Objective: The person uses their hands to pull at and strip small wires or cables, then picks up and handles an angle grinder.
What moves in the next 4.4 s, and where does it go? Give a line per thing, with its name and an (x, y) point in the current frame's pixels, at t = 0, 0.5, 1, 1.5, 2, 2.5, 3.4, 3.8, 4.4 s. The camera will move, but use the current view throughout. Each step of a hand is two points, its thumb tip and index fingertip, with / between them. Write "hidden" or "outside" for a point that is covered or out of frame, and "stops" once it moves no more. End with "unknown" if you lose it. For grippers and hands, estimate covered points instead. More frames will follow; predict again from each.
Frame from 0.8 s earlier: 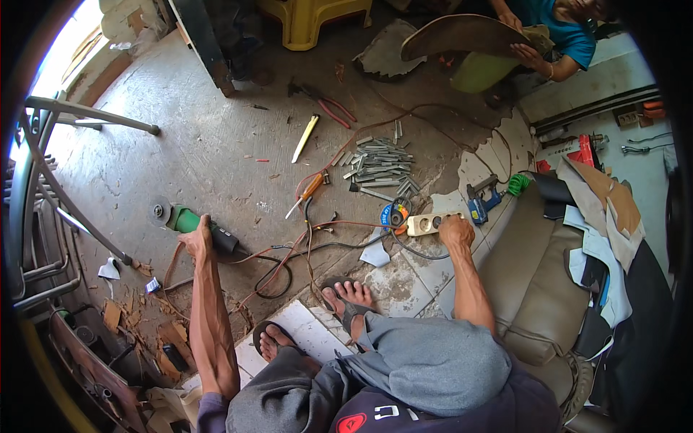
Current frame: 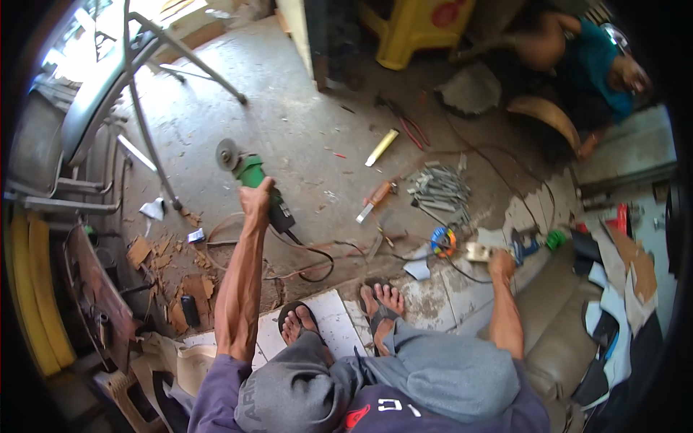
green angle grinder: (254, 180) (345, 170) (406, 194) (394, 209) (397, 212) (393, 211) (396, 209) (396, 208) (398, 214)
left hand: (271, 179)/(262, 184) (355, 190)/(325, 156) (387, 275)/(409, 246) (382, 290)/(401, 259) (380, 289)/(402, 259) (366, 291)/(386, 263) (369, 287)/(388, 260) (369, 289)/(388, 260) (372, 291)/(396, 260)
right hand: (493, 255)/(496, 256) (370, 203)/(344, 176) (426, 192)/(395, 183) (407, 196)/(381, 201) (411, 203)/(379, 203) (399, 206)/(372, 209) (400, 206)/(374, 206) (400, 207)/(373, 208) (409, 208)/(381, 209)

